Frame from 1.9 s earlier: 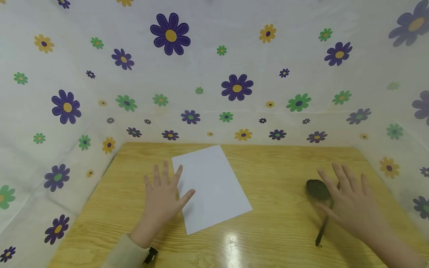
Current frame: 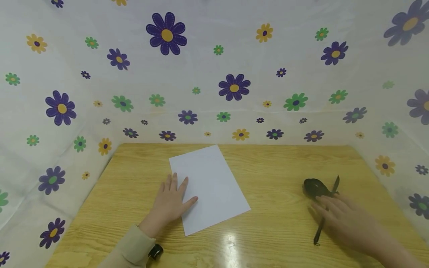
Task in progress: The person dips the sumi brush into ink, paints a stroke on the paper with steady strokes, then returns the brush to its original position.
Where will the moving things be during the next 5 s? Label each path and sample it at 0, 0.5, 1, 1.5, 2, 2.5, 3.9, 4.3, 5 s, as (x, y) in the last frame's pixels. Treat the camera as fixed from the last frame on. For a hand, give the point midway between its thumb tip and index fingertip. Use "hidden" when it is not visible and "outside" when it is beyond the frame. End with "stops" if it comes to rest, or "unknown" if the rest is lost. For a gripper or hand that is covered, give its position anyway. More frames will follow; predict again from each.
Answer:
white sheet of paper: (207, 187) (207, 187) (207, 188) (209, 187) (214, 187) (218, 188) (231, 188) (231, 189) (236, 189)
black sumi brush: (327, 210) (327, 210) (326, 210) (323, 207) (326, 198) (328, 192) (361, 177) (364, 179) (366, 179)
left hand: (193, 186) (193, 190) (193, 190) (193, 190) (197, 188) (202, 189) (215, 190) (215, 189) (219, 189)
right hand: (315, 211) (318, 212) (318, 213) (318, 211) (325, 202) (330, 195) (349, 175) (353, 176) (356, 176)

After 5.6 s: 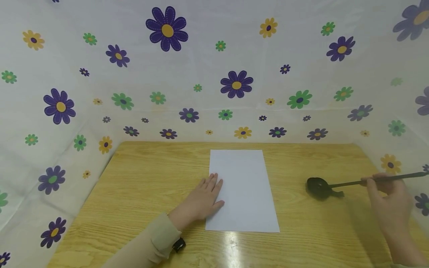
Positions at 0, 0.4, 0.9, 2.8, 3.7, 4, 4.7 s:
black sumi brush: (373, 181) (372, 179) (374, 180) (383, 180) (388, 182) (385, 175) (364, 163)
left hand: (224, 189) (228, 197) unknown
right hand: (364, 176) (364, 176) (367, 175) (381, 175) (385, 176) (380, 170) (355, 158)

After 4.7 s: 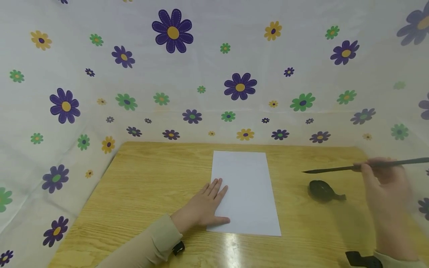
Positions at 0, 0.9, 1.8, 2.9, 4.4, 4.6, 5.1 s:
black sumi brush: (367, 166) (329, 159) (292, 158) (269, 162) (256, 164) stops
right hand: (358, 161) (324, 155) (291, 154) (268, 157) (255, 161) stops

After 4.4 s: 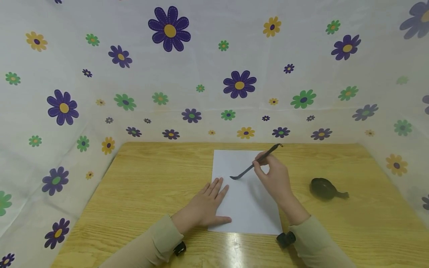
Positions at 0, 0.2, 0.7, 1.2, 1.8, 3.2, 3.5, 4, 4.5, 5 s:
black sumi brush: (257, 163) (256, 163) (256, 163) (257, 163) (265, 163) (283, 165) (284, 165) (284, 165) (284, 162) (288, 158)
right hand: (256, 160) (255, 160) (255, 161) (256, 160) (264, 159) (282, 162) (283, 162) (283, 162) (282, 160) (285, 157)

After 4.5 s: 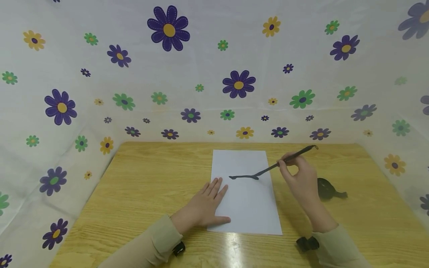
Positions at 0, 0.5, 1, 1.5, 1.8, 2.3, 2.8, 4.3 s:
black sumi brush: (283, 162) (287, 158) (295, 155) (301, 155) (309, 156) (318, 164) (322, 179) (338, 198)
right hand: (281, 160) (284, 156) (291, 154) (296, 153) (302, 153) (310, 160) (313, 172) (338, 201)

